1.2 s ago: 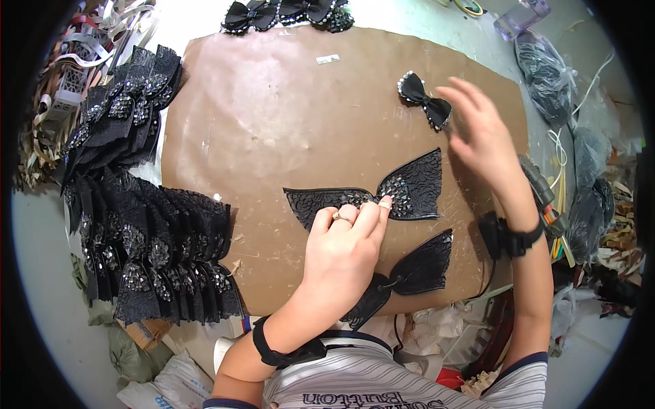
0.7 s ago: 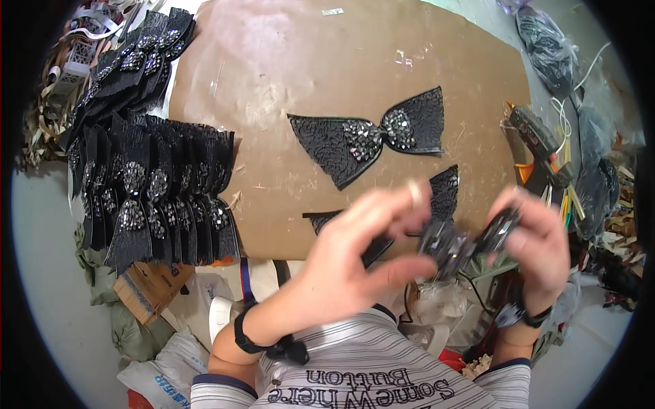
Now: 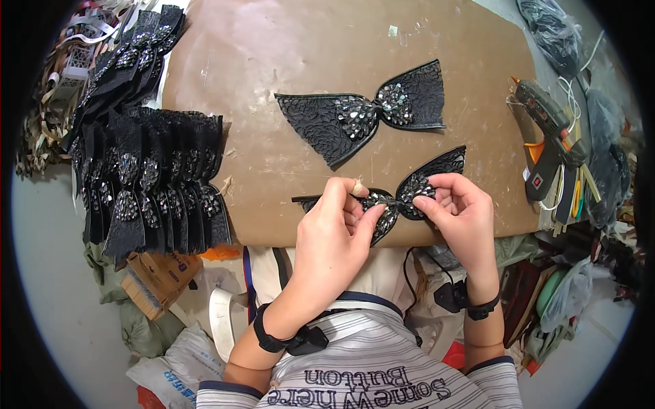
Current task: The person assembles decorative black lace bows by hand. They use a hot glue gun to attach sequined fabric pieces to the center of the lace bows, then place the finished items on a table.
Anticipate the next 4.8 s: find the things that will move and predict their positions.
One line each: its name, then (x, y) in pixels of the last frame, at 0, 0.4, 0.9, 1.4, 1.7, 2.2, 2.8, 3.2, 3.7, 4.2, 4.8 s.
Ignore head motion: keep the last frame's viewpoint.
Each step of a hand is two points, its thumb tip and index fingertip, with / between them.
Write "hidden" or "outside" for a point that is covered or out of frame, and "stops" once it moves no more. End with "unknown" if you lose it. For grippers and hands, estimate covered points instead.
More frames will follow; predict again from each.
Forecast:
small black sequined bow: (394, 202) (397, 206) (389, 203) (419, 267) (407, 285) (401, 286) (369, 282) (339, 272) (253, 250) (129, 192) (121, 196)
large black lace bow: (394, 204) (398, 205) (391, 204) (424, 275) (409, 292) (399, 293) (368, 286) (336, 278) (248, 256) (128, 193) (121, 196)
left hand: (378, 209)/(360, 196) (370, 212)/(352, 202) (381, 210)/(373, 186) (413, 283)/(397, 260) (396, 301)/(386, 275) (389, 312)/(379, 296) (369, 304)/(361, 295) (340, 292)/(326, 284) (250, 272)/(240, 258) (127, 202)/(109, 189) (366, 109)/(353, 85)
right hand: (417, 200)/(428, 188) (416, 201)/(435, 202) (441, 202)/(458, 206) (450, 279)/(436, 240) (414, 294)/(424, 267) (409, 288)/(423, 242) (370, 278)/(377, 272) (327, 287)/(346, 276) (236, 260)/(245, 255) (268, 218)/(264, 174) (429, 212)/(413, 229)

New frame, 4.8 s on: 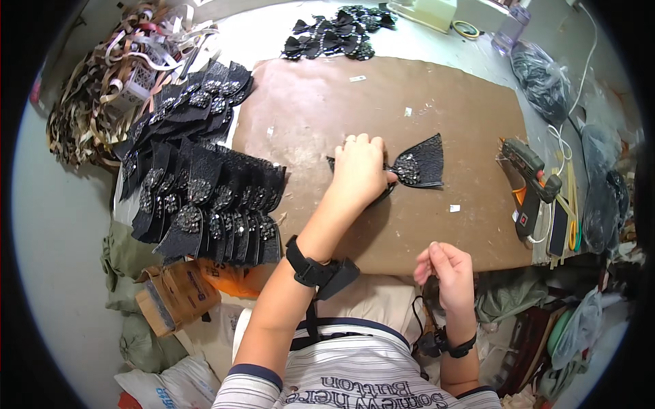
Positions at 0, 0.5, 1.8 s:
large black lace bow with sequined center: (391, 170) (403, 250) (336, 271)
left hand: (388, 171)/(380, 154) (398, 261)/(382, 244) (340, 288)/(323, 276)
right hand: (431, 245)/(420, 259) (416, 246)/(412, 221) (332, 262)/(335, 235)

